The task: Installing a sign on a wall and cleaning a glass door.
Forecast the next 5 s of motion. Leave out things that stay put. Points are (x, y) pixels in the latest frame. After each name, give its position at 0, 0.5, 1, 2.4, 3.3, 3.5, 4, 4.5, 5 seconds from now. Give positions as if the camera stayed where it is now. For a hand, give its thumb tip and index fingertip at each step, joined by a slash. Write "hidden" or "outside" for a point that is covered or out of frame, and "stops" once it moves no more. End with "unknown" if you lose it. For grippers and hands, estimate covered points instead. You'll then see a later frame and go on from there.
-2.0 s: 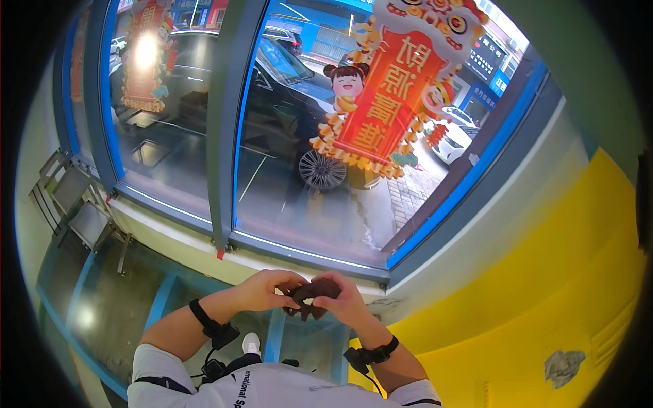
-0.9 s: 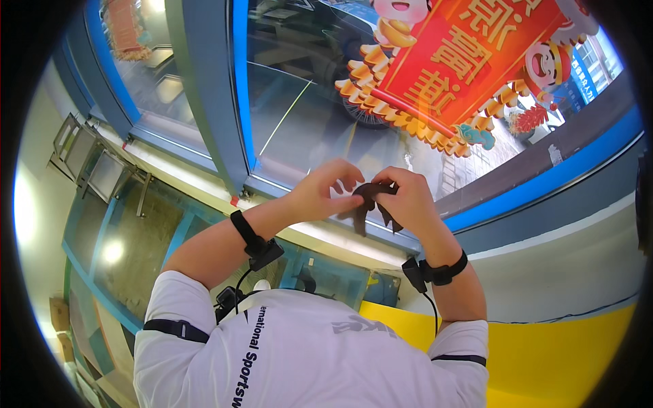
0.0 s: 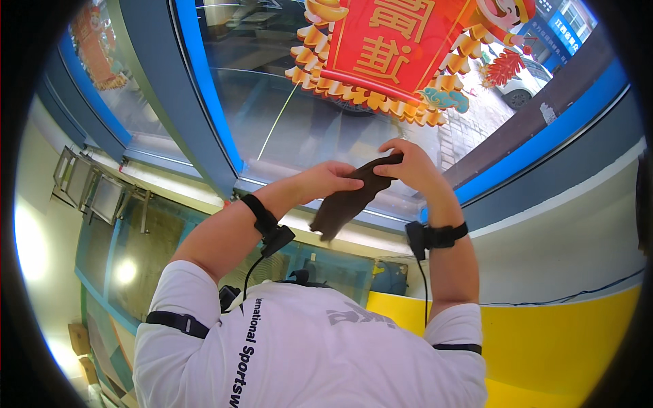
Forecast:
dark brown cleaning cloth: (354, 196) (318, 203) (318, 201) (358, 202) (481, 89) (493, 89) (497, 82) hidden (597, 110)
left hand: (359, 185)/(365, 183) (332, 191)/(327, 186) (326, 186)/(322, 184) (346, 173)/(343, 172) (451, 100)/(466, 80) (412, 62)/(427, 33) (298, 20)/outside stops
right hand: (383, 163)/(388, 154) (349, 188)/(329, 184) (335, 189)/(334, 185) (366, 188)/(364, 181) (497, 86)/(507, 87) (508, 83)/(523, 87) (491, 94)/(505, 75) unknown

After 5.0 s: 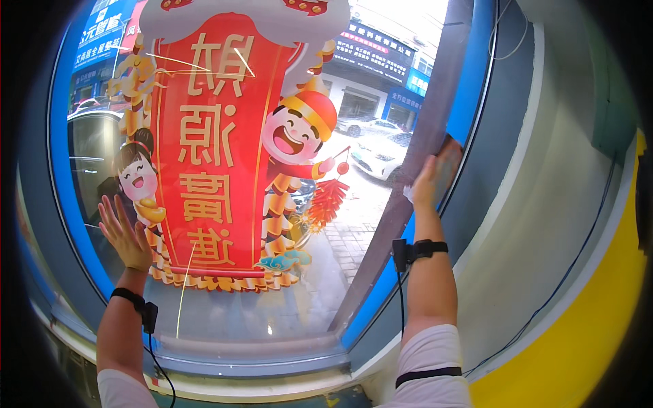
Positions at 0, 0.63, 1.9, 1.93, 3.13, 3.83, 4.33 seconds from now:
dark brown cleaning cloth: (449, 158) (421, 192) (125, 33) (120, 37) (301, 86) (173, 201) (238, 320)
right hand: (424, 153)/(443, 138) (409, 201)/(430, 187) (84, 63)/(105, 17) (78, 69)/(97, 24) (320, 64)/(315, 54) (180, 161)/(180, 138) (443, 105)/(401, 27)

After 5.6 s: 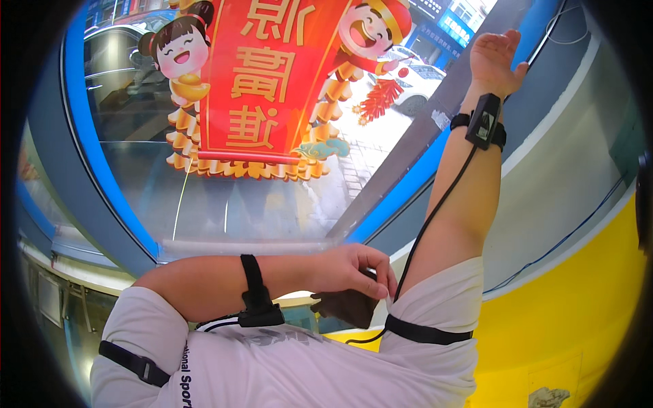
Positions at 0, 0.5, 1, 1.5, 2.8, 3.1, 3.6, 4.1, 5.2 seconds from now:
dark brown cleaning cloth: (349, 304) (347, 308) (340, 309) (360, 295) (358, 334) (354, 339) (379, 351) hidden (387, 363)
left hand: (385, 297)/(378, 292) (383, 313)/(382, 305) (399, 307)/(391, 304) (393, 290)/(392, 284) (420, 315)/(410, 312) (414, 342)/(417, 333) (441, 336)/(438, 328) (455, 337)/(463, 315) (479, 359)/(469, 340)
right hand: (527, 65)/(520, 36) (526, 68)/(518, 41) (539, 78)/(534, 50) (546, 91)/(545, 66) (549, 93)/(545, 72) (549, 91)/(546, 70) (520, 56)/(502, 38) (522, 41)/(502, 24) (510, 53)/(493, 44)

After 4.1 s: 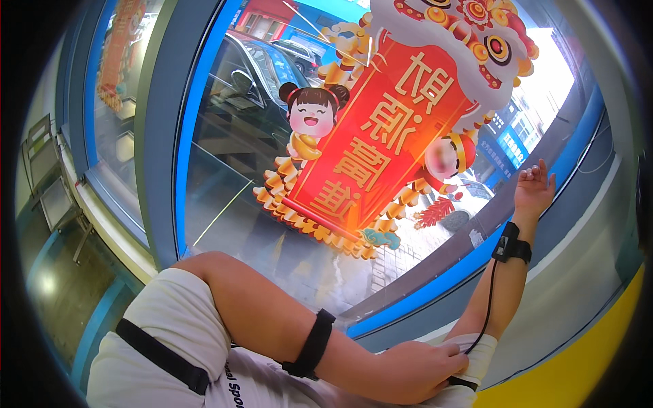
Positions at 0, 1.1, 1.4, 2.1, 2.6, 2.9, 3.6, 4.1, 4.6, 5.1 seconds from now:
dark brown cleaning cloth: hidden (387, 399) (385, 395) (344, 388) (336, 384) (330, 382) (353, 374) (322, 292) (330, 252) (506, 225)
left hand: (446, 388)/(455, 375) (462, 405)/(456, 394) (465, 406)/(449, 400) outside/(412, 405) (388, 399)/(390, 395) (389, 407)/(394, 398) (398, 388)/(404, 379) (354, 294)/(373, 282) (323, 268)/(346, 230) (355, 365)/(392, 347)
right hand: (553, 174)/(540, 159) (543, 184)/(531, 176) (525, 178)/(511, 175) (558, 153)/(546, 140) (587, 169)/(581, 153) (587, 172)/(582, 160) (584, 173)/(580, 168) (374, 266)/(352, 239) (359, 249)/(353, 232) (526, 215)/(522, 216)

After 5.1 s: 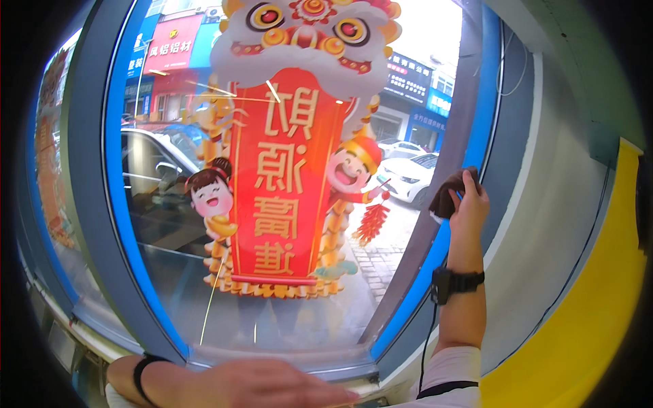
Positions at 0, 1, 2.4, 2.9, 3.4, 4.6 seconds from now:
dark brown cleaning cloth: (452, 194) (481, 115) outside (485, 58) (458, 11) (132, 59)
left hand: outside/(340, 393) outside/(410, 308) (85, 218)/(71, 215) (73, 225)/(66, 218) (81, 237)/(70, 233) (100, 233)/(79, 219)
right hand: (467, 173)/(465, 176) (470, 119)/(480, 105) (237, 19)/outside (479, 60)/(488, 58) (447, 15)/(449, 11) (145, 79)/(130, 64)

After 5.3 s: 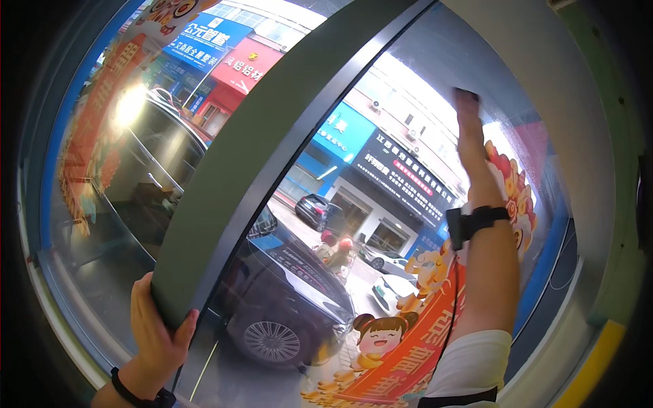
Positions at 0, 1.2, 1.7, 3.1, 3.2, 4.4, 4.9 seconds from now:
dark brown cleaning cloth: (466, 100) (280, 186) (490, 199) (275, 380) (280, 379) (503, 304) (382, 404)
left hand: (190, 313)/(151, 277) (185, 304)/(157, 271) (180, 301)/(151, 270) (168, 294)/(143, 267) (166, 294)/(140, 267) (228, 319)/(205, 296) (362, 353)/(365, 334)
right hand: (457, 116)/(459, 97) (285, 229)/(273, 201) (480, 219)/(487, 197) (289, 401)/(272, 384) (294, 398)/(277, 382) (483, 322)/(486, 312) outside/(378, 403)

